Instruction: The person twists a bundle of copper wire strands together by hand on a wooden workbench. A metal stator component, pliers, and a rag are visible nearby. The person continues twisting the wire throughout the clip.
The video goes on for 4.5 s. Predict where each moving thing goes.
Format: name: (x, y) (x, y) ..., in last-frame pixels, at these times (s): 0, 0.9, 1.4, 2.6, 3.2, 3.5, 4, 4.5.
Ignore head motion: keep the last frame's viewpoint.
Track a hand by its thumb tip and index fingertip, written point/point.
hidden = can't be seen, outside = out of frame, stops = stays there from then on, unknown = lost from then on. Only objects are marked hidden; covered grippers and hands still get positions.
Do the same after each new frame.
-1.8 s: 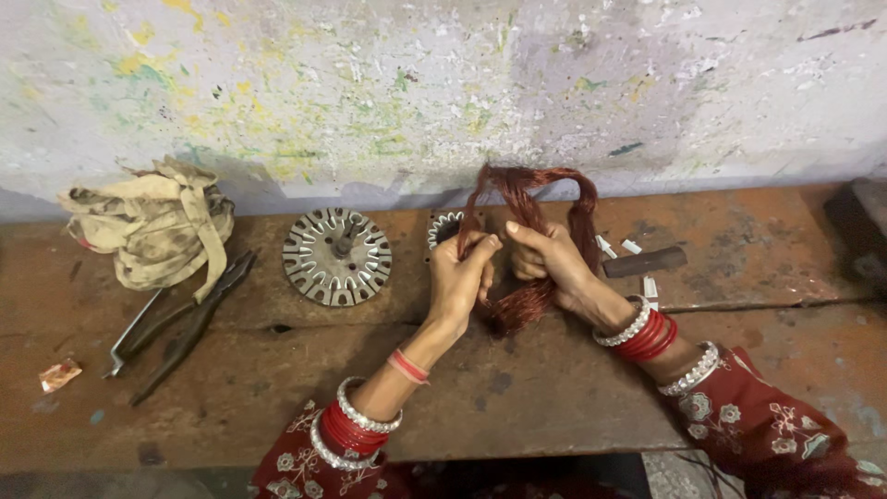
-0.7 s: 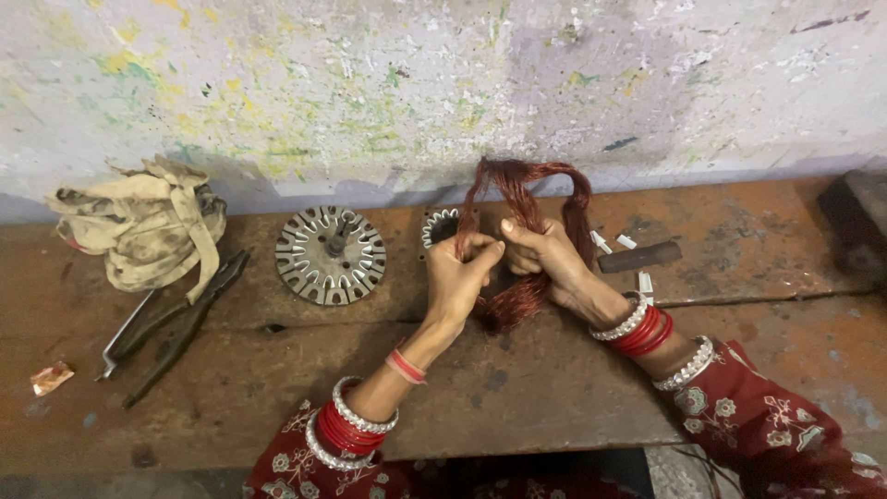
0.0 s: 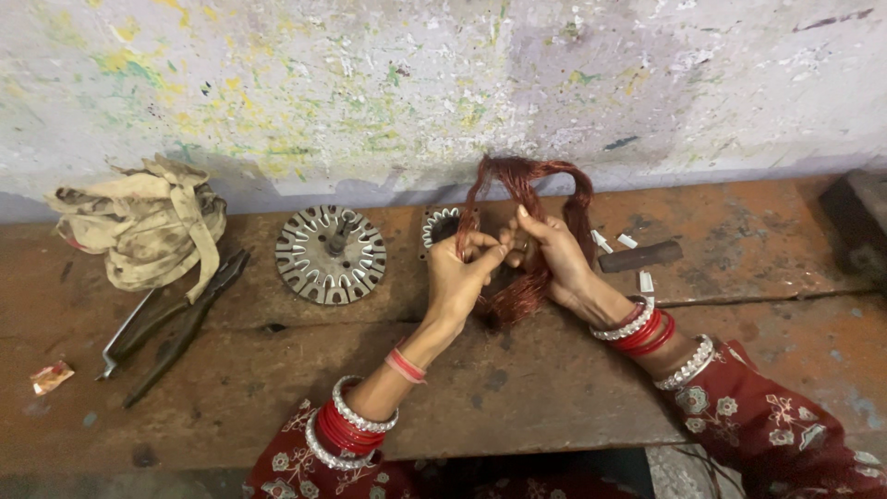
left hand: (501, 249)/(499, 251) (477, 231)/(481, 235) (483, 235)/(488, 243) (492, 241)/(495, 251) (492, 243)/(494, 251) stops
right hand: (522, 207)/(511, 227) (524, 207)/(518, 230) (513, 213)/(508, 234) (508, 221)/(509, 237) (503, 222)/(511, 243) (502, 230)/(501, 239) (517, 213)/(505, 234) (513, 211)/(520, 237)

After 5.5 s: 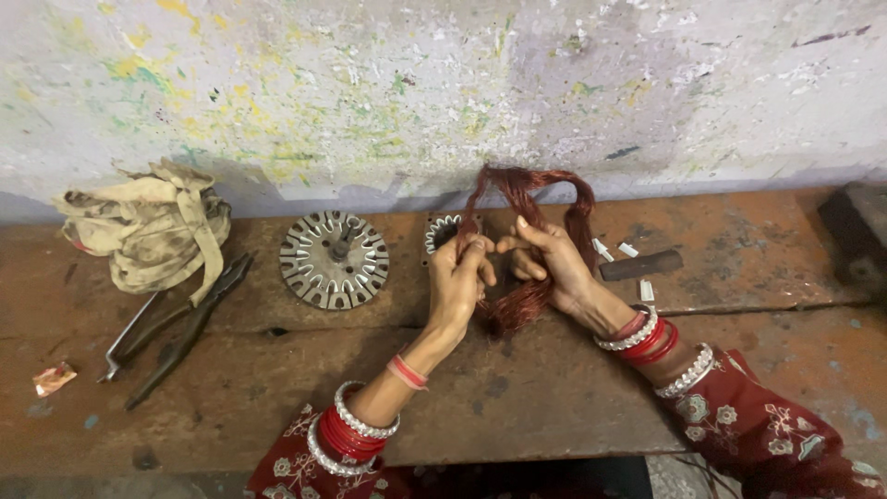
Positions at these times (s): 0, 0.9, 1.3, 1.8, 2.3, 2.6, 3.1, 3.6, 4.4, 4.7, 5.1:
left hand: (479, 241)/(492, 250) (495, 245)/(496, 250) (462, 237)/(482, 242) (480, 238)/(484, 242) (491, 244)/(492, 249) (487, 242)/(491, 250) (491, 244)/(494, 251) (488, 239)/(494, 248) (499, 251)/(500, 253) (490, 241)/(494, 254) (478, 241)/(490, 255)
right hand: (524, 219)/(516, 235) (512, 226)/(518, 243) (522, 222)/(514, 234) (518, 216)/(529, 240) (504, 235)/(503, 239) (509, 231)/(517, 242) (505, 231)/(512, 244) (509, 231)/(512, 238) (512, 226)/(503, 242) (518, 219)/(514, 238) (520, 217)/(514, 239)

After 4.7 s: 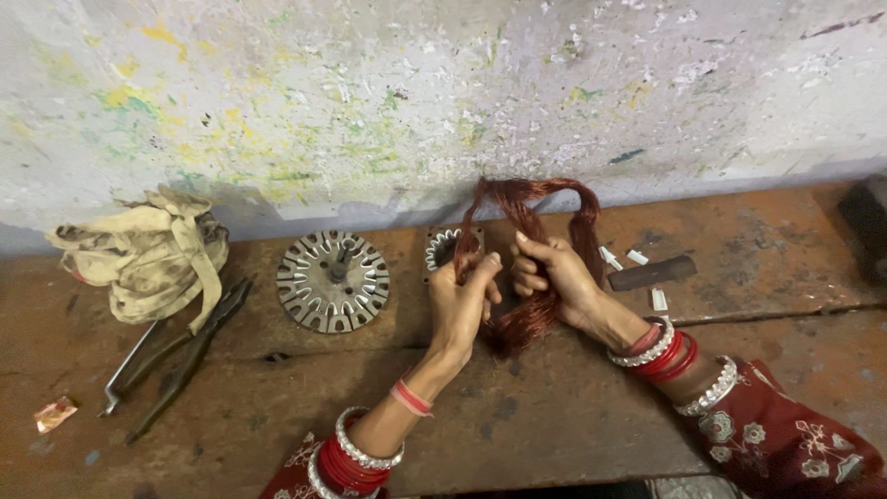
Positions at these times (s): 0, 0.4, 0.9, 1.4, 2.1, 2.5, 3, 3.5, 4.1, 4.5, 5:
left hand: (493, 259)/(498, 271) (481, 259)/(494, 273) (489, 258)/(497, 276) (492, 258)/(500, 272) (498, 263)/(498, 272) (513, 272)/(511, 280) (491, 258)/(497, 272) (492, 263)/(497, 271) (499, 267)/(502, 273) (495, 265)/(498, 271) (491, 264)/(498, 271)
right hand: (522, 234)/(518, 254) (523, 232)/(518, 255) (523, 232)/(518, 253) (519, 236)/(515, 253) (520, 237)/(517, 257) (508, 251)/(514, 263) (520, 241)/(514, 257) (522, 233)/(514, 254) (509, 247)/(514, 259) (513, 243)/(503, 258) (509, 250)/(509, 259)

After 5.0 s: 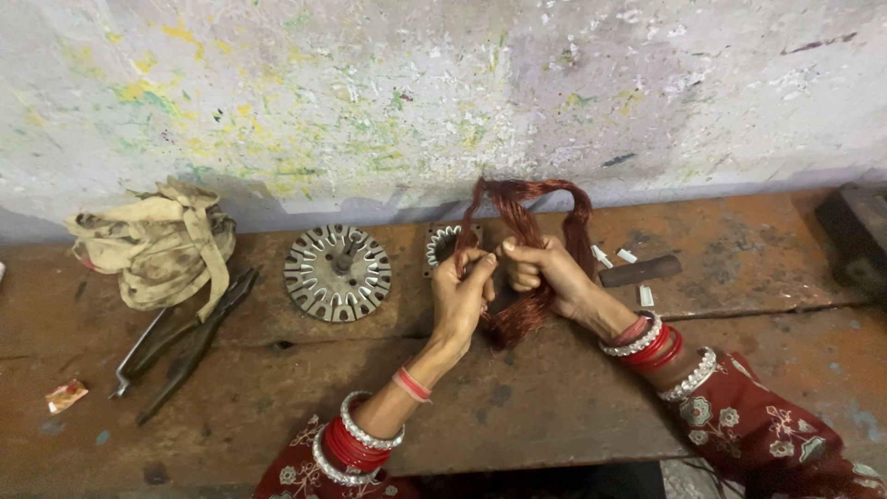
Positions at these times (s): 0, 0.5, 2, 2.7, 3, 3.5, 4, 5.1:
left hand: (489, 258)/(496, 265) (493, 260)/(493, 265) (495, 262)/(496, 268) (465, 250)/(485, 258) (483, 257)/(493, 260) (497, 263)/(506, 269) (492, 262)/(498, 267) (486, 257)/(495, 264)
right hand: (506, 245)/(506, 253) (510, 239)/(504, 254) (507, 246)/(507, 257) (522, 232)/(516, 247) (517, 234)/(524, 251) (506, 243)/(518, 260) (516, 238)/(515, 255) (524, 232)/(515, 247)

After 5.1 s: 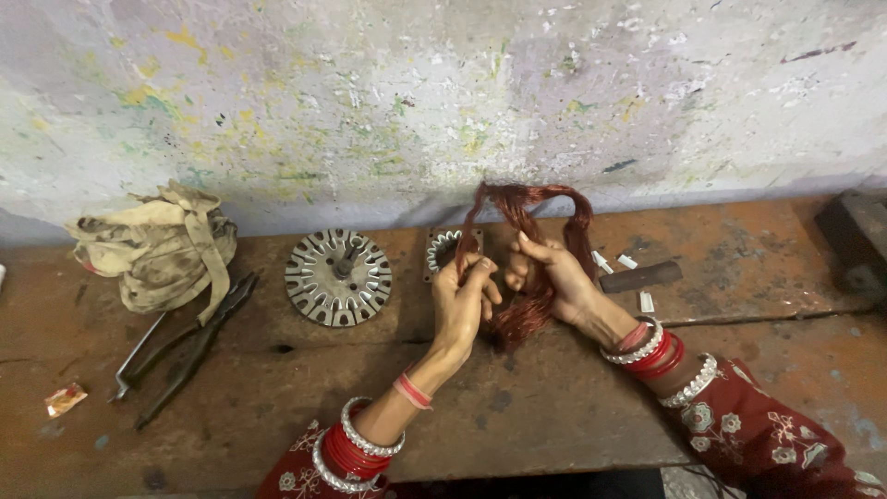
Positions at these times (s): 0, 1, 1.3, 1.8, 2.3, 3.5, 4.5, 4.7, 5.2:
left hand: (485, 262)/(494, 268) (465, 254)/(485, 263) (470, 252)/(485, 260) (464, 251)/(473, 250) (480, 256)/(484, 255) (494, 261)/(497, 265) stops

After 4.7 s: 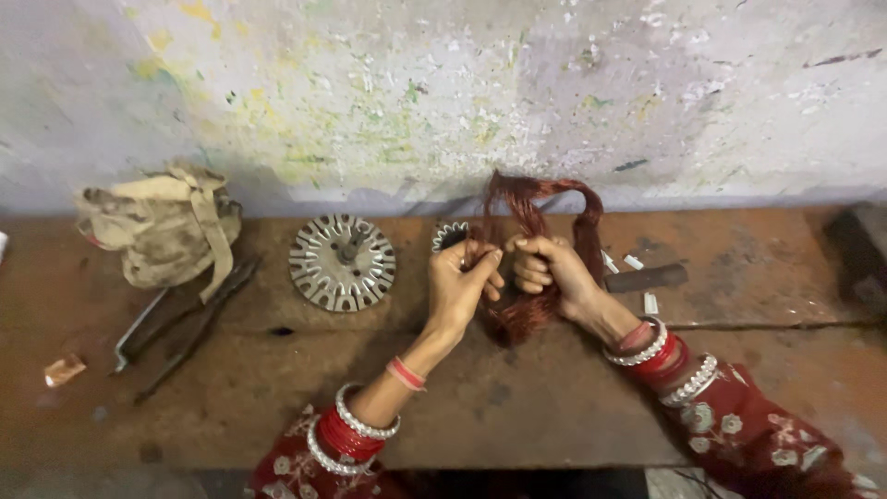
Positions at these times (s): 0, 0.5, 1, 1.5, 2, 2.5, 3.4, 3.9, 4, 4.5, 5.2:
left hand: (497, 253)/(499, 255) (496, 251)/(502, 256) (489, 258)/(494, 253) (505, 263)/(499, 267) (511, 261)/(506, 266) (499, 250)/(497, 255) (500, 255)/(495, 246) (491, 250)/(490, 244) (491, 253)/(488, 245) (497, 255)/(490, 237) (492, 253)/(488, 236)
right hand: (522, 241)/(512, 249) (523, 231)/(532, 252) (520, 246)/(510, 245) (516, 241)/(517, 247) (511, 245)/(509, 252) (515, 242)/(527, 253) (512, 243)/(522, 255) (516, 240)/(523, 252) (521, 237)/(514, 252) stops

